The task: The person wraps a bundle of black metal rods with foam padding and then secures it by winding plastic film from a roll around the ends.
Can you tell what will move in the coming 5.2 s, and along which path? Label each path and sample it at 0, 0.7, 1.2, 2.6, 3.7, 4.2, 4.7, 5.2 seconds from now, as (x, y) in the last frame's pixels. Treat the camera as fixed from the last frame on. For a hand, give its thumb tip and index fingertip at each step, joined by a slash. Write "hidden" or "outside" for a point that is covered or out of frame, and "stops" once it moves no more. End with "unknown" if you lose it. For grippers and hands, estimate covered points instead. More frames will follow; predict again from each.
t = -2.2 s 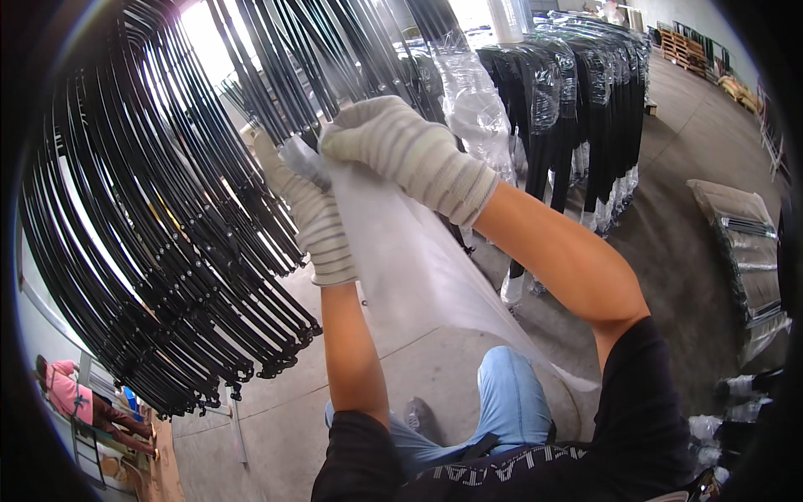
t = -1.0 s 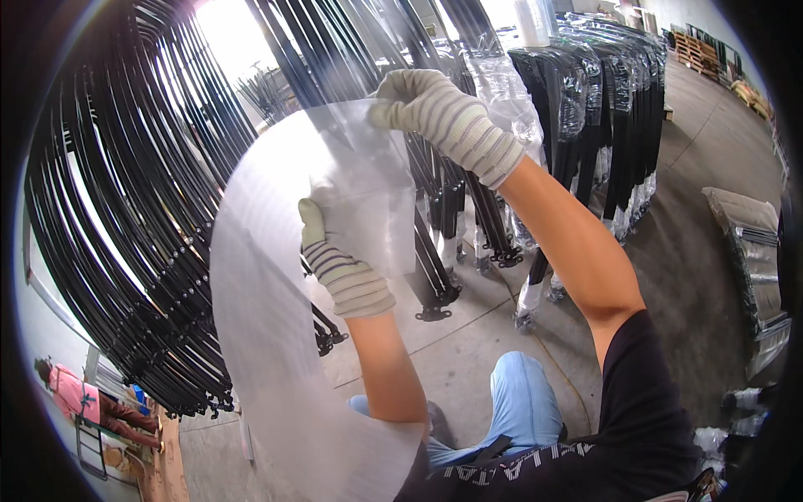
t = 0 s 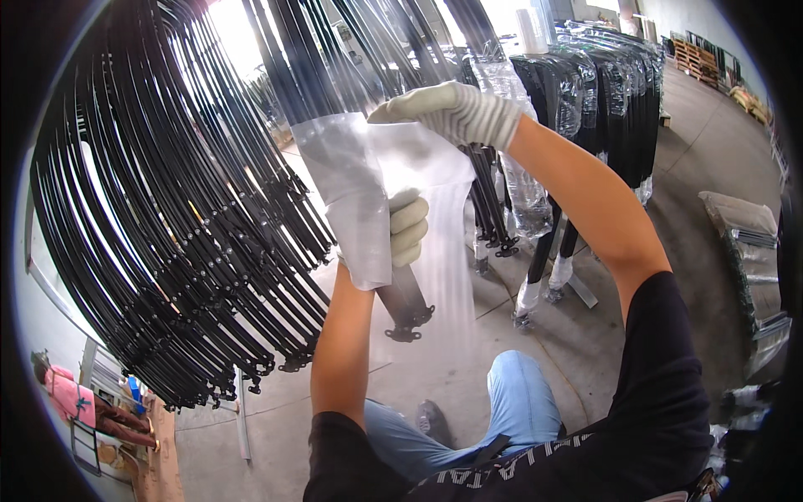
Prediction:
white foam sheet: (408, 169) (411, 259) (470, 209) (443, 260) (470, 239) (428, 260) (405, 273) (426, 269)
bundle of black metal rods: (320, 94) (319, 100) (326, 101) (309, 110) (339, 97) (327, 118) (309, 130) (329, 119)
left hand: (397, 194)/(387, 217) (322, 173)/(335, 167) (374, 203)/(352, 159) (384, 152)/(359, 127) (445, 110)/(454, 109) (383, 144)/(392, 126) (350, 128)/(370, 148) (381, 124)/(400, 122)
right hand: (402, 113)/(380, 120) (386, 241)/(394, 215) (533, 209)/(517, 169) (435, 201)/(438, 214) (473, 197)/(480, 198) (445, 218)/(448, 215) (437, 239)/(430, 233) (429, 226)/(423, 216)

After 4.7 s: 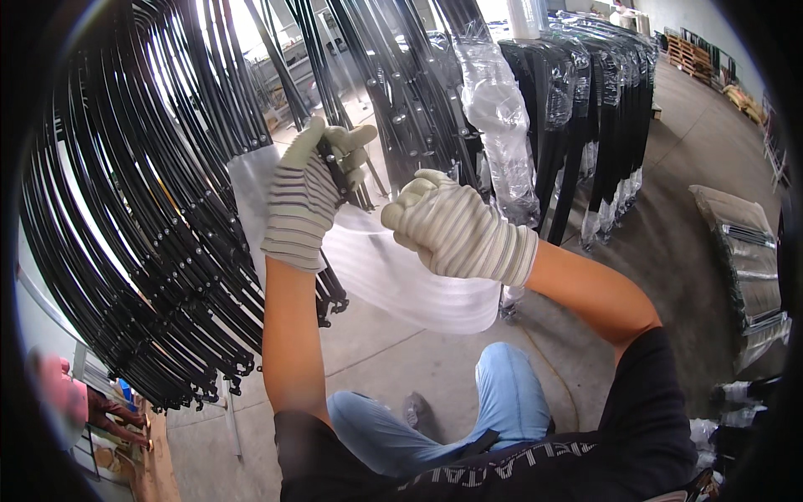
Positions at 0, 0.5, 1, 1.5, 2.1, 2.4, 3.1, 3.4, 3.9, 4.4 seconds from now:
white foam sheet: (383, 270) (404, 267) (409, 276) (415, 241) (419, 185) (434, 191) (442, 219) (442, 230) (472, 194) (472, 150)
bundle of black metal rods: (276, 119) (299, 107) (296, 109) (315, 108) (297, 97) (303, 91) (315, 95) (322, 85) (362, 67) (332, 44)
left hand: (320, 116)/(342, 137) (354, 111)/(376, 108) (361, 123)/(388, 123) (315, 73)/(342, 80) (307, 36)/(287, 22) (350, 103)/(347, 101) (419, 71)/(427, 74) (411, 57)/(430, 68) (414, 53)/(426, 74) (414, 60)/(420, 41)
right hand: (416, 234)/(409, 227) (407, 220)/(400, 210) (399, 211)/(396, 213) (377, 171)/(383, 156) (359, 70)/(364, 74) (380, 74)/(387, 80) (461, 155)/(461, 152) (457, 189)/(454, 182) (460, 108)/(469, 93) (436, 36)/(423, 36)

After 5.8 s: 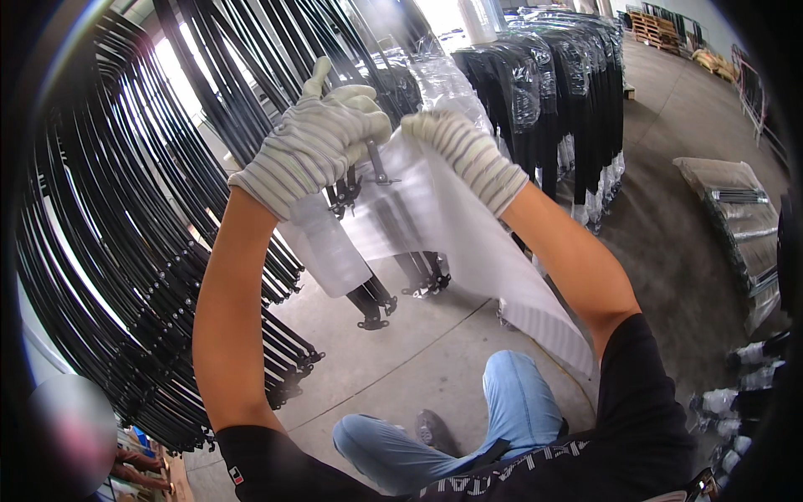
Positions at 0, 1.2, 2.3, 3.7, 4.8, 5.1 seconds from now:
white foam sheet: (433, 213) (427, 215) (393, 214) (426, 221) (429, 261) (431, 245)
bundle of black metal rods: (295, 100) (300, 127) (264, 82) (280, 106) (288, 130) (294, 121)
left hand: (363, 143)/(377, 139) (321, 98)/(351, 89) (297, 136)/(300, 131) (320, 168)/(289, 149) (353, 227)/(342, 203) (387, 189)/(355, 169)
right hand: (391, 128)/(400, 139) (371, 138)/(385, 126) (329, 143)/(330, 111) (328, 116)/(318, 127) (285, 160)/(323, 177) (369, 151)/(349, 152)

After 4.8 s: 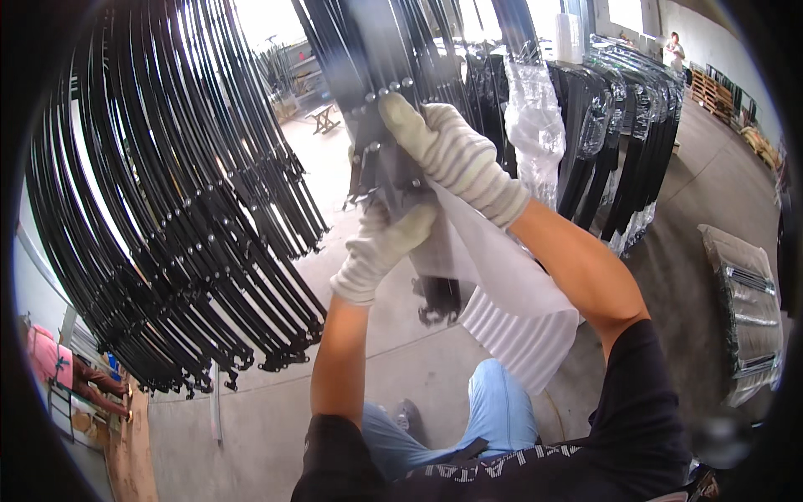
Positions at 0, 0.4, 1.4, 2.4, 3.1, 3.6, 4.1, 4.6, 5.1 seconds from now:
white foam sheet: (477, 257) (479, 241) (430, 210) (483, 226) (521, 225) (404, 274) (321, 134) (389, 155) (390, 153)
bundle of black metal rods: (374, 82) (381, 75) (349, 64) (383, 62) (371, 77) (371, 77) (371, 77) (366, 53) (371, 45)
left hand: (404, 202)/(396, 174) (453, 174)/(421, 144) (327, 177)/(318, 140) (453, 70)/(399, 80) (457, 80)/(442, 29) (327, 359)/(311, 268) (322, 127)/(327, 131) (413, 96)/(421, 105) (424, 98)/(435, 106)
right hand: (369, 110)/(393, 142) (443, 130)/(423, 125) (396, 124)/(401, 121) (435, 146)/(436, 150) (438, 47)/(434, 61) (333, 79)/(341, 73) (403, 36)/(411, 66) (447, 68)/(464, 88) (527, 115)/(416, 132)

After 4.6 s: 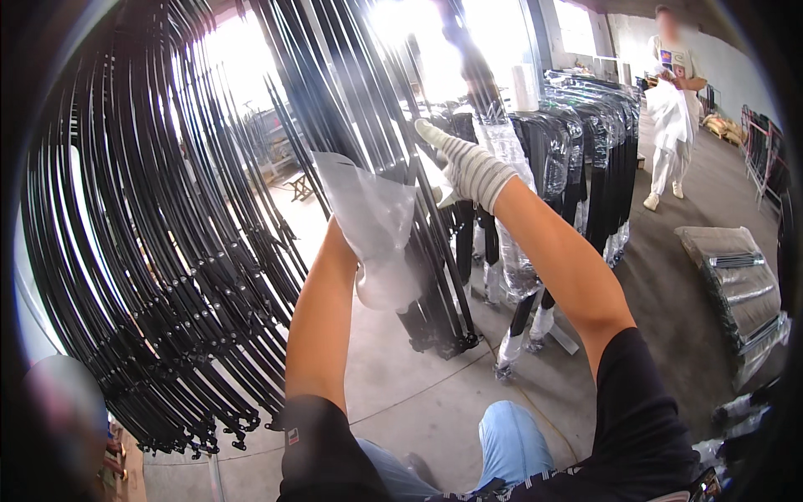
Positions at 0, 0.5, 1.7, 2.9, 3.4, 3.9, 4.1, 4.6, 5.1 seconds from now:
white foam sheet: (376, 220) (379, 219) (416, 195) (379, 223) (384, 238) (378, 238) (383, 239) (377, 217) (387, 207)
bundle of black metal rods: (351, 125) (360, 124) (386, 131) (366, 139) (363, 137) (353, 138) (355, 141) (347, 123) (364, 117)
left hand: (394, 162)/(402, 169) (406, 165)/(415, 171) (427, 282)/(404, 242) (340, 253)/(357, 249) (340, 249)/(343, 252) (348, 253)/(358, 246) (343, 243)/(371, 226) (369, 239)/(366, 223) (396, 269)/(355, 234)
right hand: (423, 133)/(439, 149) (496, 173)/(401, 197) (441, 185)/(424, 174) (411, 285)/(396, 288) (397, 207)/(374, 198) (375, 205)/(353, 198) (387, 197)/(354, 191) (375, 284)/(415, 185) (400, 277)/(445, 182)

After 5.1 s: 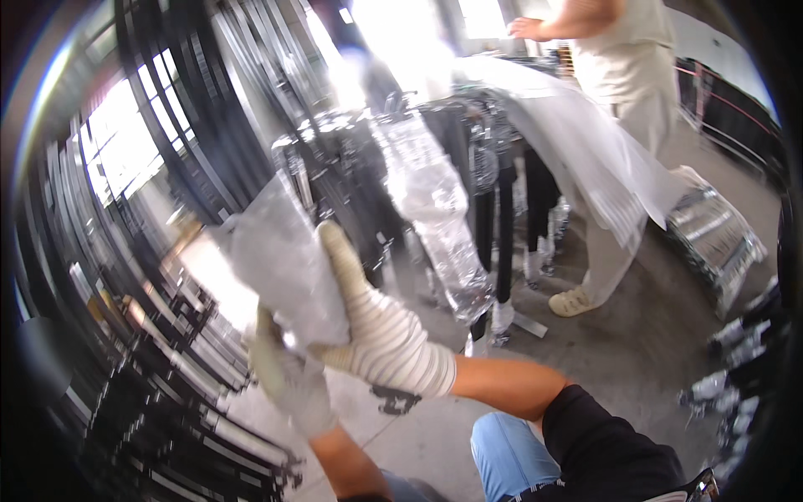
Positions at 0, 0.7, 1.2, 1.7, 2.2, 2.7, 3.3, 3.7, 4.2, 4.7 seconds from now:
white foam sheet: (282, 264) (337, 343) (374, 391) (390, 391) (388, 356) (307, 295) (303, 267) (326, 248) (286, 232) (316, 233)
bundle of black metal rods: (220, 163) (191, 202) (215, 239) (235, 243) (323, 218) (295, 161) (305, 97) (323, 81) (301, 76) (318, 69)
roll of plastic film: (434, 73) (434, 73) (433, 102) (470, 52) (326, 205) (254, 244) (242, 293) (237, 260) (257, 248) (240, 243)
left hand: (313, 335)/(260, 300) (352, 352)/(351, 338) (373, 389)/(372, 374) (386, 390)/(386, 371) (413, 367)/(406, 322) (289, 341)/(345, 303) (308, 266)/(311, 282) (355, 271)/(349, 254) (286, 319)/(297, 285) (322, 283)/(328, 294)
right hand: (321, 343)/(341, 219) (391, 372)/(384, 333) (424, 120)/(468, 96) (489, 60)/(489, 86) (424, 220)/(376, 250) (291, 292)/(332, 252) (263, 359)/(315, 274) (257, 317)/(317, 251) (229, 296)/(317, 225) (265, 218)/(339, 220)

